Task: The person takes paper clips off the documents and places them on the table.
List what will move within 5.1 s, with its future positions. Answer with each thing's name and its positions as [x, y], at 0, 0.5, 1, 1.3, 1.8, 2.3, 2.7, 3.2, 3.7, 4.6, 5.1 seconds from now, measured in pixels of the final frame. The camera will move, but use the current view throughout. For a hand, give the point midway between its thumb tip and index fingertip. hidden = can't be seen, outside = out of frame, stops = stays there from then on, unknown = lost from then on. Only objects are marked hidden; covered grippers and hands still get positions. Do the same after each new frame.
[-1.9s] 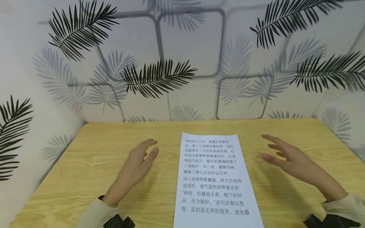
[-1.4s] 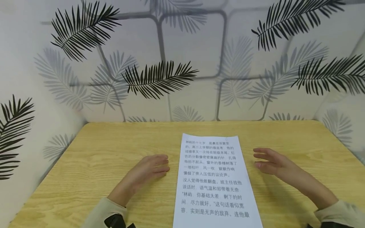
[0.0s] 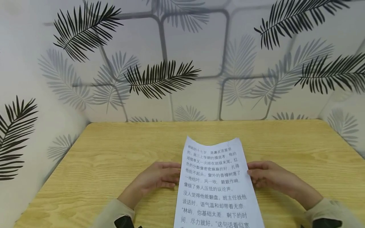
white printed document sheets: [216, 187] [215, 177] [214, 160] [212, 158] [211, 158] [210, 157] [210, 160] [213, 161] stops
small metal paper clip: hidden [229, 98] [229, 98] [229, 98] [229, 98] [229, 98] [229, 98] [240, 99] stops
left hand: [182, 164] [180, 156] [177, 142] [173, 140] [175, 138] [174, 138] [176, 138] stops
right hand: [241, 166] [241, 155] [241, 133] [243, 135] [248, 135] [248, 135] [251, 116] [239, 99] [235, 99] [234, 99] [237, 99]

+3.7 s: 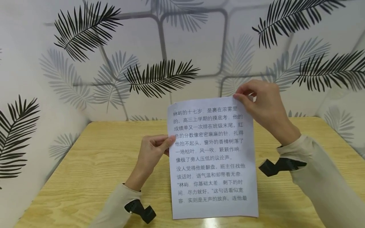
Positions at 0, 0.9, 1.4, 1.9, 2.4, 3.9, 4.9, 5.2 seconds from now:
small metal paper clip: [234, 98] [233, 99] [235, 100] [236, 99] [235, 98] [240, 95] [249, 97] [251, 97]
right hand: [233, 97] [232, 97] [235, 98] [236, 99] [234, 97] [239, 94] [246, 95] [248, 96]

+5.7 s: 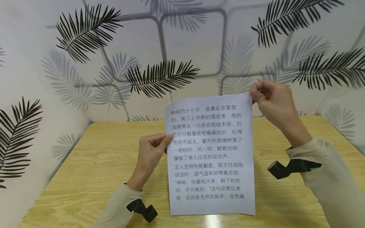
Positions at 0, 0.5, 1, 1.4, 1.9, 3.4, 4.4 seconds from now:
white printed document sheets: [210, 155] [212, 157] [213, 158] [216, 161] [217, 164] [217, 166] [203, 161]
small metal paper clip: [250, 92] [247, 89] hidden hidden hidden hidden [240, 80]
small metal paper clip: [172, 103] [172, 103] [172, 103] [172, 103] [180, 108] [182, 107] [241, 81]
left hand: [176, 135] [177, 137] [179, 138] [180, 139] [182, 140] [182, 140] [169, 136]
right hand: [247, 96] [243, 91] [212, 97] [188, 104] [183, 106] [188, 108] [239, 80]

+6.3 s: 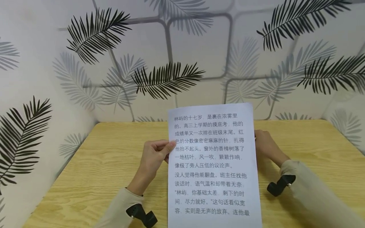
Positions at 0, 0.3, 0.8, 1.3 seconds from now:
white printed document sheets: [213, 166] [216, 166] [219, 178] [219, 200]
left hand: [179, 142] [180, 141] [186, 154] [189, 175]

